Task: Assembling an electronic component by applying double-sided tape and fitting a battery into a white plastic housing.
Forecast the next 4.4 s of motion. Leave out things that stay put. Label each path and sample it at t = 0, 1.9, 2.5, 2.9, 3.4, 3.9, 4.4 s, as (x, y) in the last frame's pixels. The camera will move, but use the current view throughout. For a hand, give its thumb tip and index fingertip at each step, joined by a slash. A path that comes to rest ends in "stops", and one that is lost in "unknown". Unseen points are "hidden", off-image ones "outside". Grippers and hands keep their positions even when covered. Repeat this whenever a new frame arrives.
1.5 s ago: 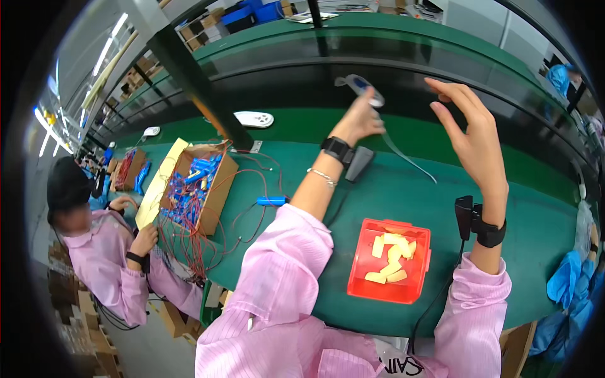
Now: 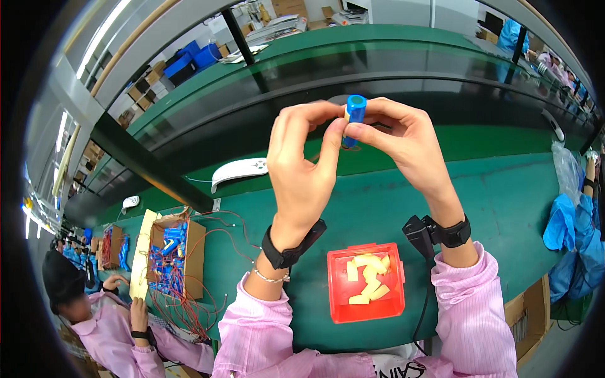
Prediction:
white plastic housing: (239, 170) (239, 170) (338, 153) (321, 101) (330, 96) (319, 98) (370, 118)
blue battery with wires: (354, 120) (420, 94) (433, 87) (404, 88) (340, 111) (323, 113) (362, 115)
yellow tape backing strip: (346, 115) (367, 243) hidden hidden hidden hidden hidden
left hand: (339, 121)/(332, 107) (362, 241)/(365, 232) (327, 156)/(319, 150) (323, 121)/(322, 117) (303, 114)/(337, 100) (305, 124)/(334, 106) (356, 129)/(355, 121)
right hand: (353, 129)/(344, 106) (418, 86)/(409, 77) (426, 84)/(415, 72) (400, 100)/(386, 85) (344, 128)/(344, 107) (337, 138)/(333, 121) (365, 106)/(369, 81)

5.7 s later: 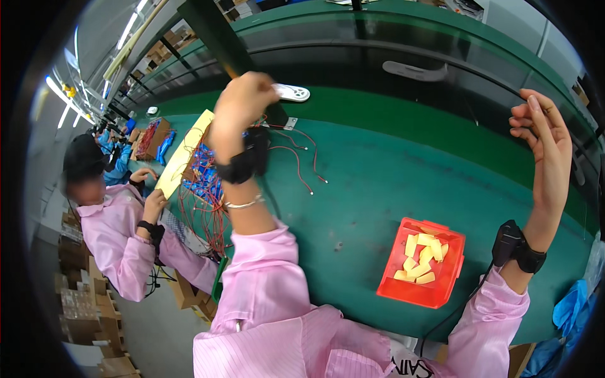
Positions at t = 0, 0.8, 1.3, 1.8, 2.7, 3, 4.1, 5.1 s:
blue battery with wires: hidden hidden (332, 104) (491, 90) (472, 108) (480, 109) (478, 107) (552, 104)
yellow tape backing strip: hidden hidden hidden (485, 87) (476, 98) (472, 102) (469, 104) (465, 115)
left hand: (277, 95)/(272, 90) (230, 156)/(220, 157) (298, 97)/(314, 89) (455, 98)/(458, 82) (458, 102)/(454, 94) (466, 104)/(462, 98) (464, 104)/(461, 97) (457, 104)/(457, 107)
right hand: (533, 104)/(519, 92) (523, 99)/(507, 87) (460, 124)/(450, 104) (497, 91)/(487, 80) (472, 115)/(476, 104) (479, 117)/(481, 104) (475, 119)/(477, 100) (563, 110)/(552, 85)

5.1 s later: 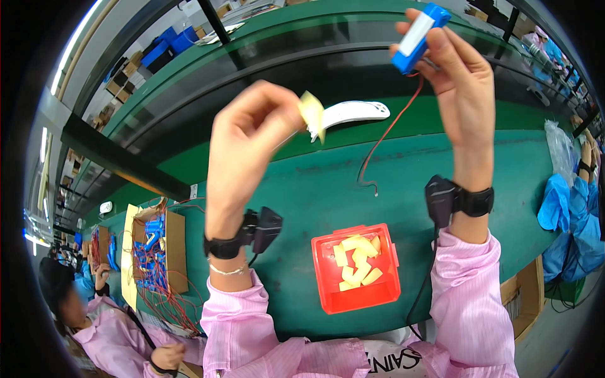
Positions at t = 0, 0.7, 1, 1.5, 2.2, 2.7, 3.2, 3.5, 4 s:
white plastic housing: (348, 112) (348, 112) (348, 112) (353, 64) (299, 63) (303, 63) (301, 64) (318, 67) (386, 53)
blue battery with wires: (421, 39) (471, 40) (493, 42) (439, 34) (319, 81) (308, 82) (302, 82) (311, 87) (356, 71)
left hand: (296, 111)/(302, 111) (339, 241)/(329, 234) (373, 102)/(363, 89) (348, 63)/(353, 62) (267, 60)/(308, 46) (268, 66)/(309, 49) (261, 74)/(302, 51) (279, 63)/(330, 62) (370, 85)/(345, 70)
right hand: (437, 38)/(414, 18) (483, 45)/(464, 35) (500, 52)/(487, 39) (446, 41)/(431, 30) (326, 89)/(329, 69) (319, 96)/(321, 76) (320, 103)/(315, 81) (328, 81)/(357, 36) (380, 44)/(355, 36)

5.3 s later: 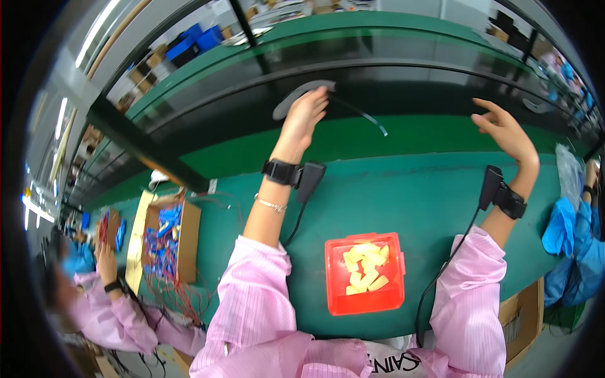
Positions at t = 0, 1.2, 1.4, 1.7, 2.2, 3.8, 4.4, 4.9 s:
white plastic housing: (301, 95) (347, 101) (347, 101) (347, 101) (347, 101) hidden hidden hidden
blue battery with wires: hidden (152, 202) (223, 155) (365, 109) (418, 94) (405, 89) (402, 95) (416, 90)
yellow tape backing strip: hidden hidden hidden hidden (409, 97) hidden (393, 90) (408, 85)
left hand: (322, 88)/(325, 88) (131, 193)/(133, 194) (191, 128)/(200, 129) (353, 81)/(362, 90) (367, 77)/(367, 80) (389, 91)/(386, 83) (387, 90)/(383, 87) (373, 74)/(374, 70)
right hand: (475, 116)/(477, 101) (494, 120)/(490, 105) (485, 128)/(479, 99) (403, 131)/(383, 76) (404, 113)/(411, 91) (398, 102)/(401, 75) (393, 107)/(394, 81) (402, 106)/(397, 69)

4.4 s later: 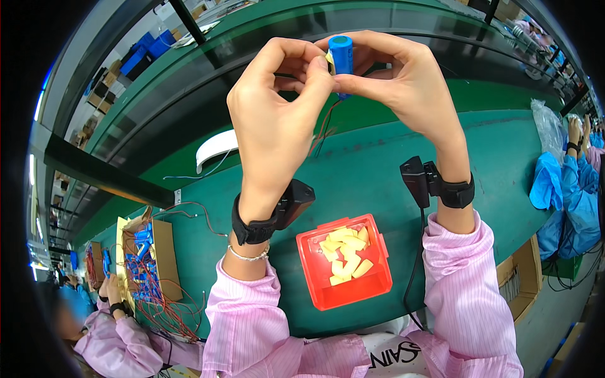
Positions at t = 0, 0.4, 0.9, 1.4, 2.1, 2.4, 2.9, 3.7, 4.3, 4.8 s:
white plastic housing: (219, 145) (219, 145) (219, 145) (219, 145) (326, 133) (304, 58) (315, 45) (303, 37) (385, 41) (247, 106)
blue battery with wires: (341, 64) (356, 56) (345, 66) (403, 51) (393, 47) (345, 46) (313, 47) (300, 55) (341, 72) (240, 97)
yellow tape backing strip: (330, 60) (346, 52) (335, 72) (309, 157) hidden hidden hidden hidden hidden hidden
left hand: (322, 63)/(318, 60) (299, 47)/(303, 43) (329, 72)/(327, 67) (302, 148)/(304, 143) (318, 130)/(313, 124) (303, 75)/(304, 65) (262, 58)/(312, 34) (258, 60)/(310, 37) (355, 81)/(348, 67) (234, 88)/(248, 88)
right hand: (333, 80)/(331, 51) (342, 77)/(331, 37) (342, 97)/(338, 57) (406, 92)/(390, 46) (400, 55)/(388, 44) (354, 53)/(346, 41) (320, 66)/(325, 41) (324, 61)/(328, 38) (358, 29)/(342, 17) (421, 17)/(425, 16)

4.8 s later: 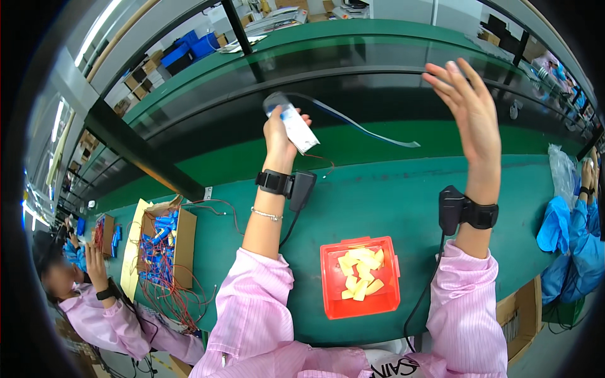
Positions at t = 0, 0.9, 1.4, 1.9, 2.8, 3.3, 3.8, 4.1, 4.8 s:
white plastic housing: (292, 124) (297, 150) stops
blue battery with wires: (282, 113) (310, 134) stops
blue battery with wires: hidden hidden hidden hidden (383, 68) (405, 71) (366, 104) (377, 99) (364, 106)
left hand: (279, 104)/(291, 107) (233, 184)/(231, 181) (158, 213)/(150, 226) (148, 210)/(150, 223) (289, 61)/(324, 70) (313, 86)/(319, 95) (344, 101)/(344, 94) (350, 111)/(358, 99) (344, 108)/(338, 101)
right hand: (452, 67)/(456, 63) (470, 66)/(458, 59) unknown

